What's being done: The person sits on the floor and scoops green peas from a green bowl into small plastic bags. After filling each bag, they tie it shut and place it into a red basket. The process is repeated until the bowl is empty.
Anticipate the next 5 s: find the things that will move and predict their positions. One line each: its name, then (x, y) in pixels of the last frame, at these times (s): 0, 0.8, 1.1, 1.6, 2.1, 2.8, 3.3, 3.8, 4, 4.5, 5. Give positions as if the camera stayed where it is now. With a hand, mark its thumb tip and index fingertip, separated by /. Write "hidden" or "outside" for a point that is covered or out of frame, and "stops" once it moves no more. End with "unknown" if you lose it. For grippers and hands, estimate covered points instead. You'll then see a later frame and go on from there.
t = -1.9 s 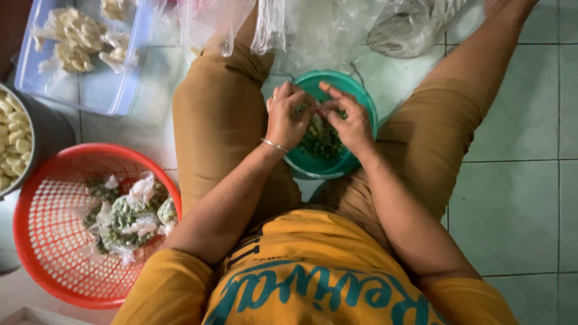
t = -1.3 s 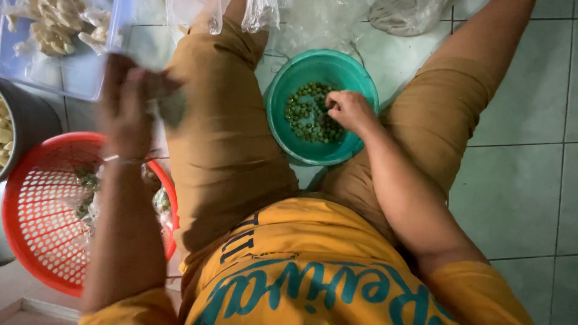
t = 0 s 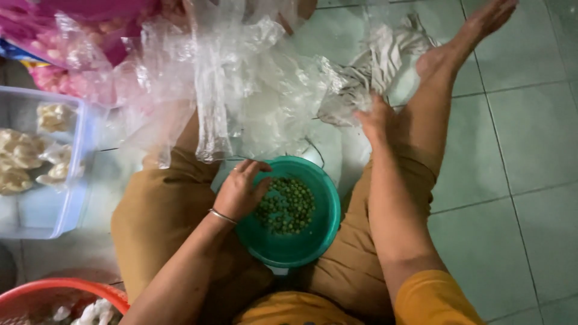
small clear plastic bag: hidden (314, 186) (299, 173) (286, 234) (341, 207) (286, 200) (262, 202) (275, 201) (280, 208) (288, 213) (271, 190)
left hand: (268, 181)/(269, 171) (266, 187)/(268, 180) (223, 173)/(225, 172) (277, 209)/(283, 221) (264, 238)/(283, 205) (266, 220)/(266, 222) (271, 220)/(269, 214) (273, 222)/(275, 222) (274, 210)/(268, 204) (279, 209)/(278, 199) (259, 193)/(252, 180)
right hand: (354, 109)/(369, 94) (377, 171)/(373, 167) (383, 155)/(387, 155) (287, 215)/(292, 214) (402, 186)/(395, 165) (288, 219)/(289, 215) (276, 220)/(274, 217) (296, 210)/(298, 182) (296, 214)/(294, 184) (293, 216)/(303, 176) (288, 198)/(300, 171)

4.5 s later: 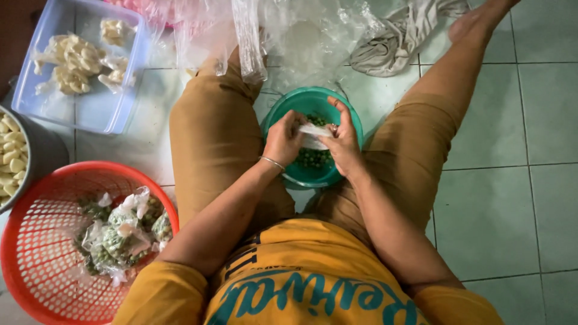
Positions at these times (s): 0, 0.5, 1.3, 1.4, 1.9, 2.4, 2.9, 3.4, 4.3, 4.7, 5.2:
small clear plastic bag: (312, 135) (301, 110) (300, 108) (304, 111) (311, 136) (306, 132) (301, 112) (301, 113) (307, 124) (302, 115) (304, 120)
left hand: (305, 134)/(304, 124) (289, 112)/(285, 98) (293, 104)/(289, 98) (298, 108)/(295, 101) (311, 123)/(313, 120) (309, 117)/(312, 117) (294, 93)/(294, 98) (296, 96)/(297, 102) (304, 108)/(306, 108) (298, 97)/(297, 104) (300, 106)/(303, 106)
right hand: (317, 137)/(331, 99) (315, 120)/(329, 95) (320, 137)/(329, 133) (310, 147)/(318, 138) (298, 155)/(301, 156) (314, 141)/(306, 136) (323, 139)/(328, 125) (307, 178)/(295, 163) (329, 125)/(323, 121) (294, 161)/(297, 143) (322, 166)/(318, 164)

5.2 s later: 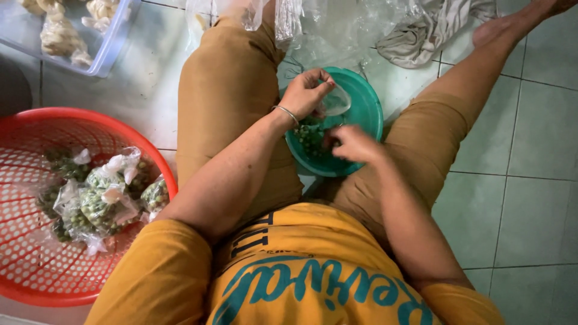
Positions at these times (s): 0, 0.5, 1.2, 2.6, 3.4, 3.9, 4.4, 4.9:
left hand: (332, 84)/(333, 85) (330, 67)/(327, 74) (332, 71)/(329, 77) (333, 73)/(329, 81) (330, 84)/(332, 84) (323, 80)/(325, 80) (331, 87)/(334, 90) (331, 85)/(331, 85)
right hand: (335, 151)/(331, 148) (354, 116)/(353, 109) (315, 162)/(301, 156) (304, 155)/(295, 145) (345, 116)/(337, 103) (301, 153)/(302, 143) (341, 105)/(331, 97) (332, 126)/(337, 107)

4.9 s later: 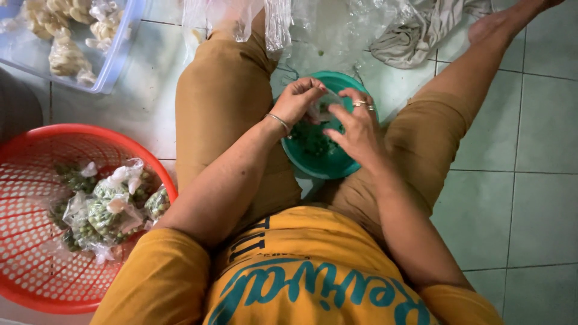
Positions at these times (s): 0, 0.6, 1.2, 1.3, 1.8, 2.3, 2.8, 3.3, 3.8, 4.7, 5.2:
small clear plastic bag: (324, 107) (339, 129) (329, 126) (330, 123) (334, 120) (327, 131) (311, 133) (317, 129) (307, 98) (335, 128) (327, 111)
left hand: (324, 89)/(324, 90) (344, 139)/(340, 137) (332, 147)/(326, 159) (333, 140)/(327, 152) (333, 142)/(325, 152) (324, 138)/(319, 139) (314, 131)/(307, 139) (328, 124)/(322, 128) (312, 101)/(317, 103) (341, 126)/(338, 128) (331, 118)/(328, 114)
right hand: (327, 130)/(330, 110) (363, 91)/(367, 90) (316, 64)/(314, 56) (315, 62)/(315, 54) (326, 105)/(325, 111) (335, 140)/(329, 109) (322, 137)/(321, 133) (328, 131)/(332, 131) (319, 144)/(322, 144) (347, 115)/(348, 118) (341, 115)/(358, 84)

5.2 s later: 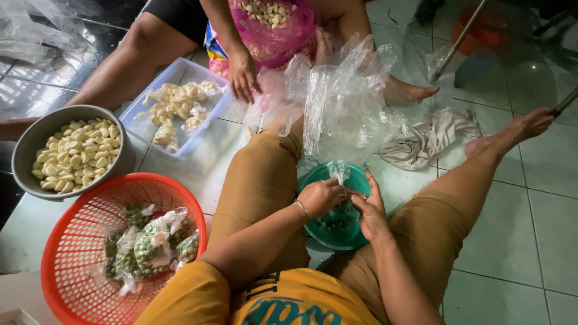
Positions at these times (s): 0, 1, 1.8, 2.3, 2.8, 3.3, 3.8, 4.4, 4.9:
small clear plastic bag: (340, 191) (338, 199) (345, 190) (336, 198) (334, 197) (269, 180) (207, 226) (119, 291) (119, 291)
small clear plastic bag: hidden hidden hidden hidden hidden hidden hidden (360, 145) (358, 166)
left hand: (343, 197)/(341, 194) (340, 199)/(340, 197) (339, 188)/(341, 186) (334, 197)/(332, 195) (334, 192)/(334, 189) (258, 150)/(260, 154) (256, 178)/(257, 167) (355, 159)/(357, 161) (359, 177)/(353, 163)
right hand: (352, 197)/(368, 174) (341, 202)/(358, 177) (348, 193)/(370, 172) (341, 198)/(361, 174) (339, 193)/(342, 176) (372, 193)/(376, 182) (323, 173)/(332, 154) (374, 163)/(368, 155) (371, 174)/(376, 147)

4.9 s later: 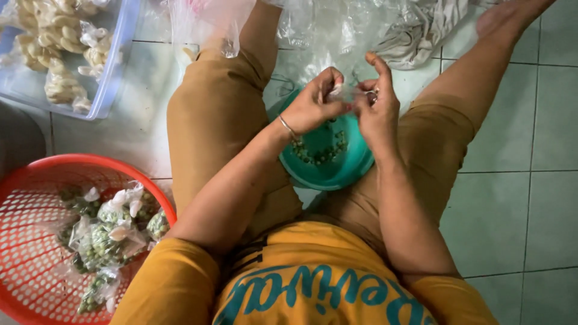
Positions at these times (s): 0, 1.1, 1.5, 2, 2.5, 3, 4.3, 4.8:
small clear plastic bag: (345, 90) (317, 84) (340, 125) (335, 120) (335, 119) (333, 108) (332, 103) (330, 102)
left hand: (348, 106)/(338, 89) (300, 76)/(302, 71) (338, 107)/(339, 104) (337, 107)/(334, 105) (338, 103)/(339, 102) (330, 88)/(330, 92) (328, 79)/(328, 84) (327, 81)/(327, 86)
right hand: (363, 98)/(368, 57) (324, 117)/(338, 113) (309, 167)/(313, 168) (324, 164)/(324, 164) (350, 126)/(334, 123) (314, 139)/(329, 119) (338, 146)/(351, 117) (290, 154)/(289, 150)

